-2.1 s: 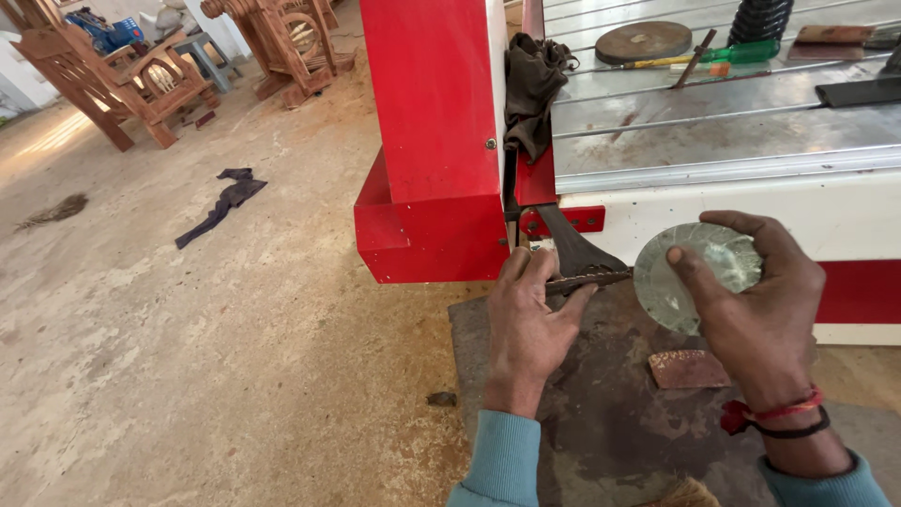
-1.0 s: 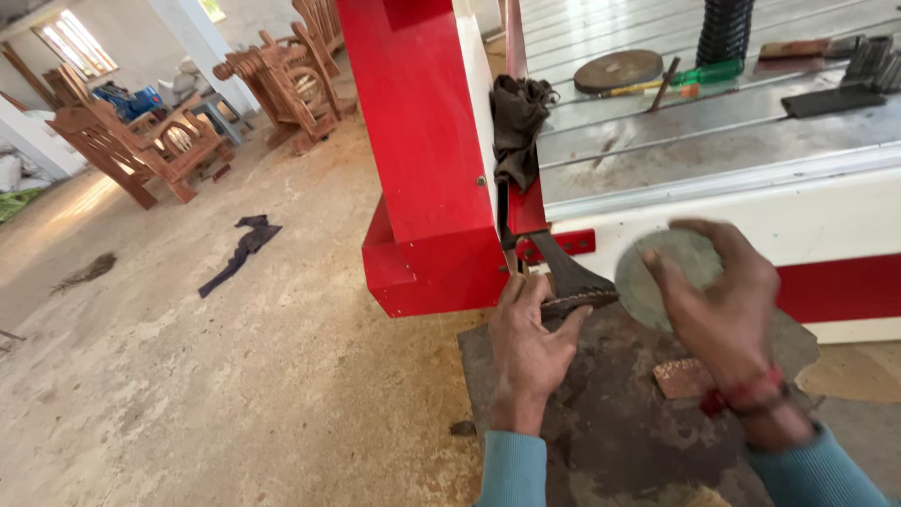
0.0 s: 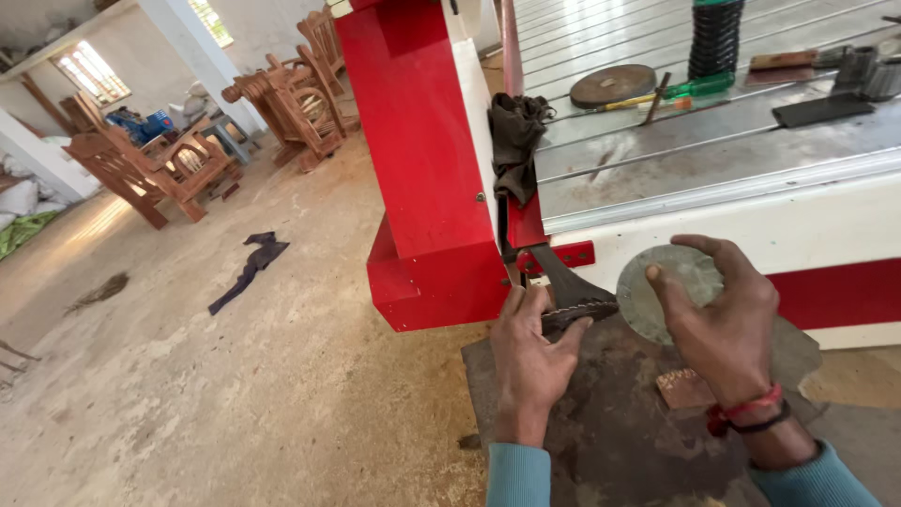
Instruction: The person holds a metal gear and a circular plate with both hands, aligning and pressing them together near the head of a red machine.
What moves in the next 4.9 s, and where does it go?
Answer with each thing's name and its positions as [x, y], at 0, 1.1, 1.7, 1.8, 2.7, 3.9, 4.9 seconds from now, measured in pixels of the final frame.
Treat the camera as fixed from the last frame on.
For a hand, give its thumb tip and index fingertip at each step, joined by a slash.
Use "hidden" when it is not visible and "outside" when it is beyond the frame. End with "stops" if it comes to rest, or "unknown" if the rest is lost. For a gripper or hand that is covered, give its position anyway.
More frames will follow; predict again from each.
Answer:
round grey-green disc: [670, 293] [646, 270] [653, 276] [648, 271] [726, 273] [640, 350] [636, 350]
left hand: [592, 320]/[566, 294] [584, 319]/[551, 311] [588, 316]/[561, 297] [585, 318]/[555, 307] [578, 322]/[546, 315] stops
right hand: [647, 259]/[671, 232] [637, 248]/[659, 221] [640, 259]/[662, 234] [639, 249]/[661, 222] [716, 248]/[736, 231] [614, 323]/[620, 306] [612, 323]/[616, 305]

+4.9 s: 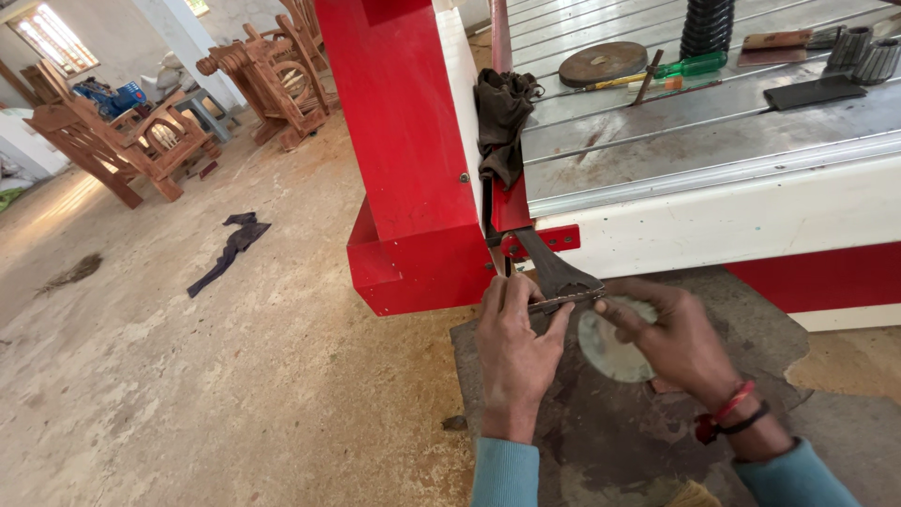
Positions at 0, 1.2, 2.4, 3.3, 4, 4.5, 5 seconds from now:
round grey-green disc: [624, 338] [660, 280] [660, 282] [654, 279] [656, 291] [645, 263] [655, 289]
right hand: [600, 310]/[605, 292] [634, 259]/[664, 228] [640, 261]/[667, 227] [643, 257]/[667, 230] [640, 262]/[662, 232] [636, 245]/[660, 219] [637, 253]/[659, 225]

